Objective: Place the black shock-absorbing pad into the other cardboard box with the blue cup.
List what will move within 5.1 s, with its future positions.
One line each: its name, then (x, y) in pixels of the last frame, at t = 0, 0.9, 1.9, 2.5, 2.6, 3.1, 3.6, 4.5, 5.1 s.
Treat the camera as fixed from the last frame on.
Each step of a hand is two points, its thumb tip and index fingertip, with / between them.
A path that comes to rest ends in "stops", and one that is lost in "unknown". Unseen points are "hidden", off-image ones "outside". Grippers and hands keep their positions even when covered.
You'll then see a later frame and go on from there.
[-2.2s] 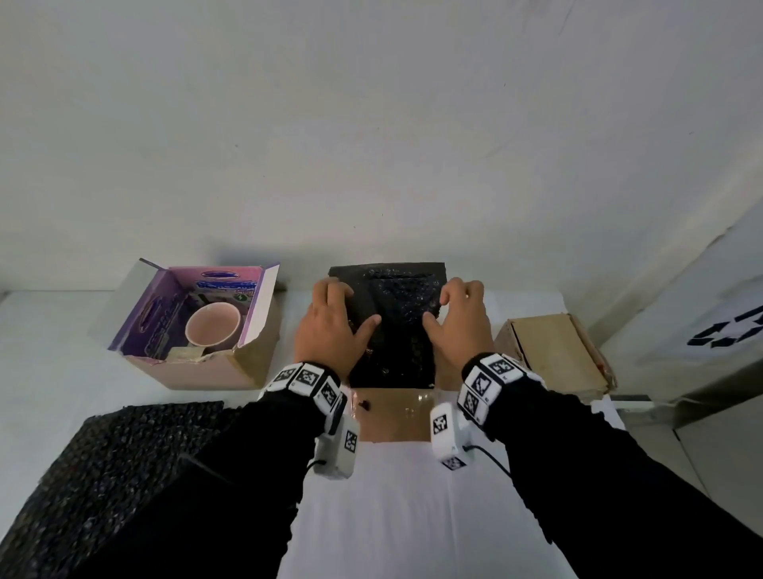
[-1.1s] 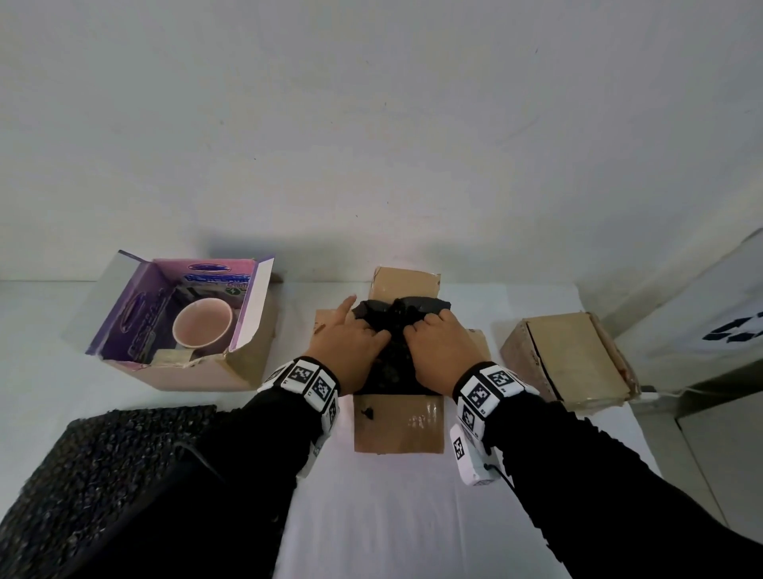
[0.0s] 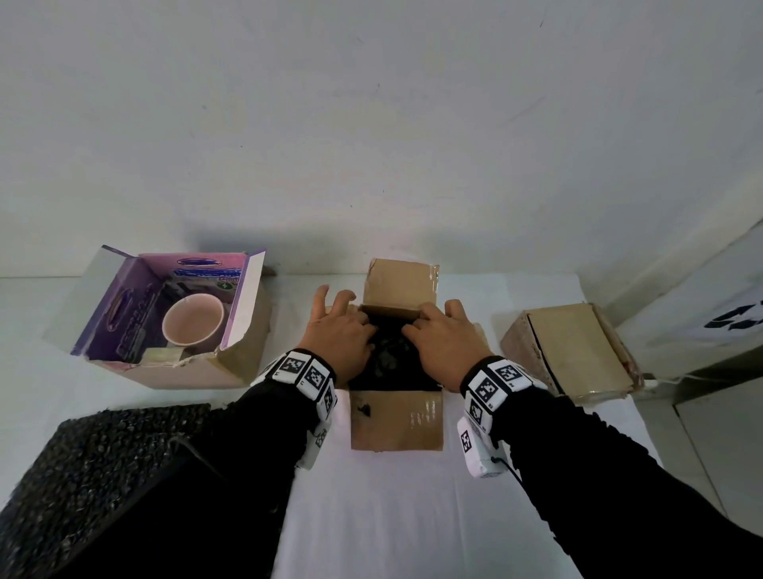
black bubble-wrap pad: (392, 353) (390, 350) (388, 365) (393, 367) (395, 367) (388, 358) (378, 353) (383, 344) (381, 342)
small brown cardboard box: (396, 396) (387, 383) (401, 371) (402, 371) (400, 370) (396, 365) (390, 366) (389, 361) (387, 357)
left hand: (372, 342)/(370, 336) (373, 359)/(347, 366) (373, 372)/(356, 374) (390, 382)/(356, 370) (394, 397)/(357, 367) (390, 401)/(355, 377) (381, 387)/(356, 356) (397, 402)/(376, 395) (376, 399)/(362, 402)
right hand: (423, 339)/(412, 339) (416, 375)/(430, 370) (401, 349)/(387, 329) (393, 348)/(383, 336) (390, 346)/(383, 333) (403, 343)/(394, 331) (404, 359)/(382, 323) (419, 365)/(414, 350) (415, 365)/(414, 346)

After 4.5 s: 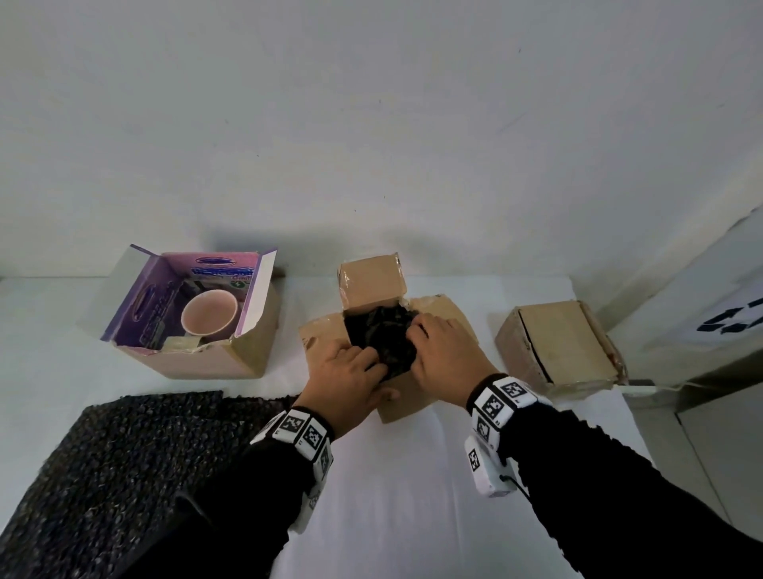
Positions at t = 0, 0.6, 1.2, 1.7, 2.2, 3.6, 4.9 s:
left hand: (396, 387)/(376, 382) (377, 387)/(364, 389) (377, 386)/(372, 383) (367, 382)/(368, 380) (361, 376)/(360, 381) (365, 373)/(359, 363) (360, 376)/(367, 378)
right hand: (416, 355)/(413, 341) (413, 354)/(412, 339) (437, 391)/(428, 375) (440, 374)/(434, 369) (419, 378)/(428, 365) (402, 331)/(389, 315) (408, 373)/(397, 361)

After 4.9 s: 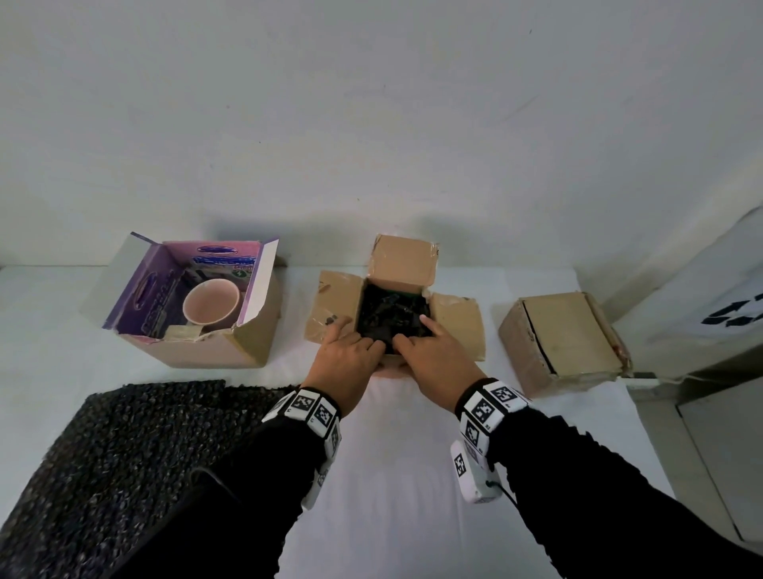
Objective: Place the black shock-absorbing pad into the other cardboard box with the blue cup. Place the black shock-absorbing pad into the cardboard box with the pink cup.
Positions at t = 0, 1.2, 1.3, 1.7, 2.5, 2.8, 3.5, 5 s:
small brown cardboard box: (393, 333) (395, 343) (396, 343) (398, 332) (394, 325) (394, 323) (397, 323) (428, 315)
black bubble-wrap pad: (122, 461) (122, 461) (122, 461) (122, 461) (122, 461) (122, 461) (122, 461) (175, 508)
left hand: (362, 366)/(369, 368) (372, 354)/(356, 337) (353, 338)/(317, 313) (375, 345)/(374, 318) (382, 330)/(352, 305) (382, 329)/(353, 311) (360, 324)/(359, 325) (151, 443)/(156, 446)
right hand: (411, 363)/(399, 351) (434, 342)/(446, 328) (461, 333)/(485, 315) (418, 318)/(426, 312) (414, 272)/(416, 281) (397, 264)/(399, 251) (398, 344)/(396, 340) (217, 461)/(207, 444)

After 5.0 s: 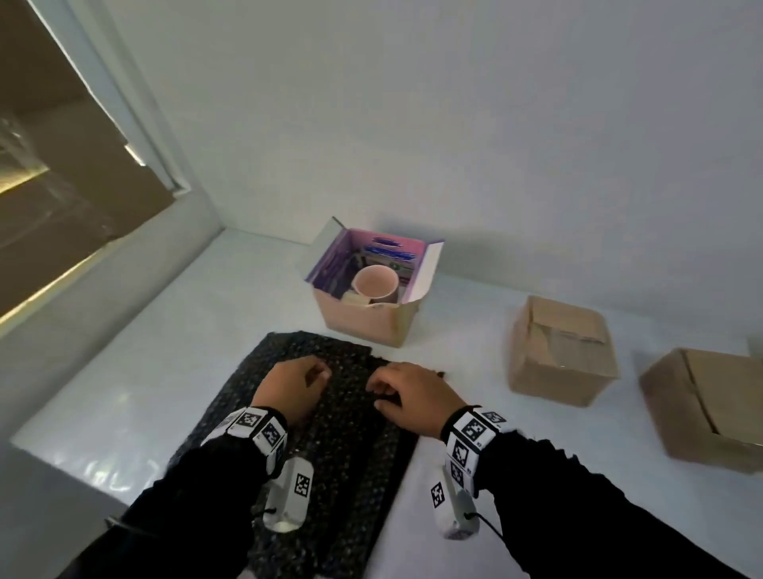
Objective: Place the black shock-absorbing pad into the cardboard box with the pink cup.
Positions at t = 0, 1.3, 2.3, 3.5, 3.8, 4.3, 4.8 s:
black bubble-wrap pad: (334, 430) (314, 353) (367, 235) (360, 254) stops
black bubble-wrap pad: hidden hidden (343, 407) (343, 407) (343, 407) (330, 417) (328, 392)
left hand: (324, 375)/(327, 378) (297, 303)/(312, 301) (351, 226)/(347, 223) (345, 261)/(351, 258) (333, 266)/(336, 270) (288, 428)/(302, 389) (295, 380)/(298, 354)
right hand: (375, 402)/(368, 387) (340, 337)/(335, 323) (372, 218)/(379, 212) (380, 252)/(371, 252) (356, 262)/(347, 257) (316, 421)/(351, 393) (326, 342)/(323, 330)

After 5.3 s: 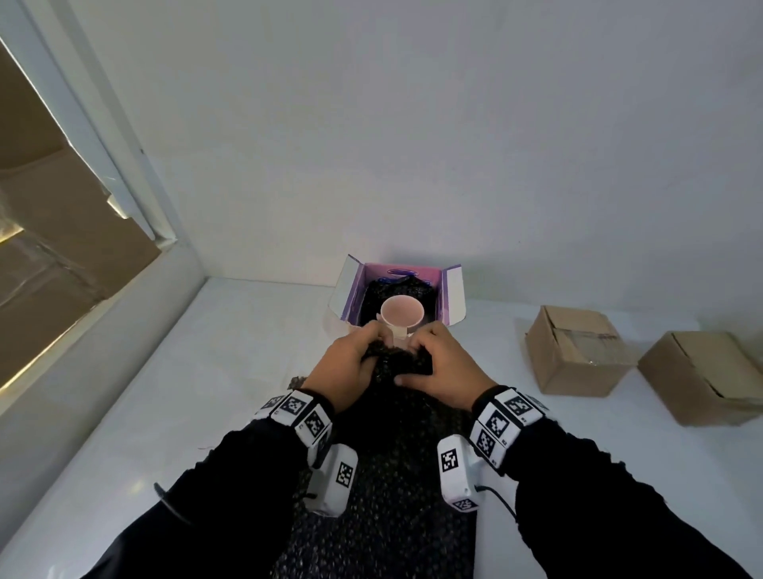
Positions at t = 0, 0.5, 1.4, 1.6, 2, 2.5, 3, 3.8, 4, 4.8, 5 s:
black bubble-wrap pad: (389, 388) (404, 356) (434, 266) (419, 264) (422, 281) (411, 293) (419, 294) (430, 303) stops
black bubble-wrap pad: hidden hidden (392, 438) (392, 438) (392, 438) (392, 438) (392, 438) (391, 459) (388, 455) (394, 401) (397, 393)
left hand: (373, 358)/(388, 345) (383, 345)/(382, 338) (391, 269)/(406, 261) (389, 291)/(411, 284) (388, 306)/(395, 294) (394, 307)/(404, 279) (388, 305)/(399, 295) (372, 405)/(376, 400) (366, 434)/(347, 406) (400, 333)/(412, 328) (403, 331)/(400, 328)
right hand: (396, 380)/(410, 358) (417, 333)/(417, 343) (450, 247)/(440, 248) (431, 265)/(428, 251) (421, 282)/(417, 281) (414, 290)/(412, 286) (426, 303)/(427, 309) (413, 433)/(415, 398) (415, 418)/(417, 415) (412, 361)/(398, 336) (418, 341)/(412, 336)

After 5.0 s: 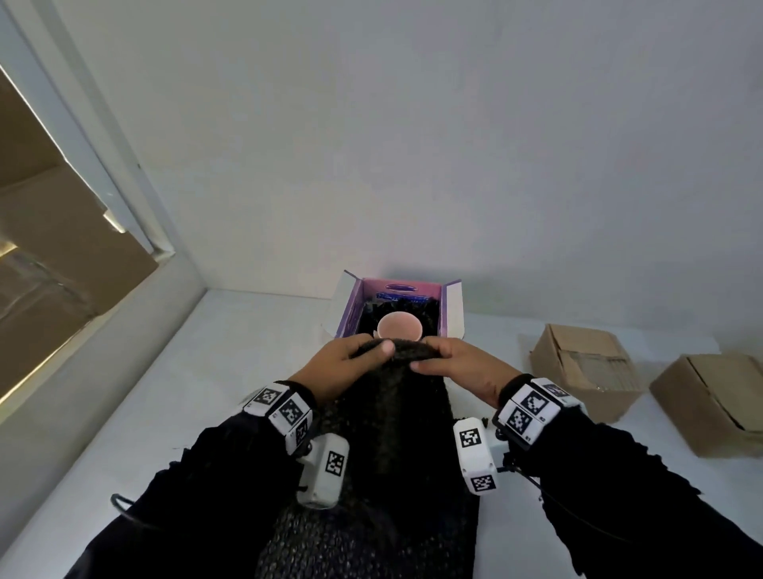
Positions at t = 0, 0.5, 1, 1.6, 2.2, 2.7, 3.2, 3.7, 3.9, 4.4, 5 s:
black bubble-wrap pad: (391, 418) (395, 363) (403, 317) (403, 321) (401, 328) (400, 328) (398, 326) (369, 330) (364, 328) stops
left hand: (395, 358)/(392, 352) (354, 354)/(361, 342) (356, 299)/(360, 291) (370, 346)/(388, 351) (366, 346)/(375, 335) (380, 328)/(378, 327) (398, 359)/(393, 333) (400, 366)/(394, 361) (397, 365)/(394, 361) (397, 363)/(393, 342) (357, 322)/(331, 302)
right hand: (411, 367)/(405, 361) (426, 375)/(417, 362) (431, 282)/(417, 284) (438, 339)/(430, 342) (410, 342)/(427, 356) (386, 352)/(404, 357) (409, 361)/(404, 359) (414, 328)/(429, 328) (422, 326)/(427, 327) (426, 325)/(428, 328) (431, 330)/(431, 330)

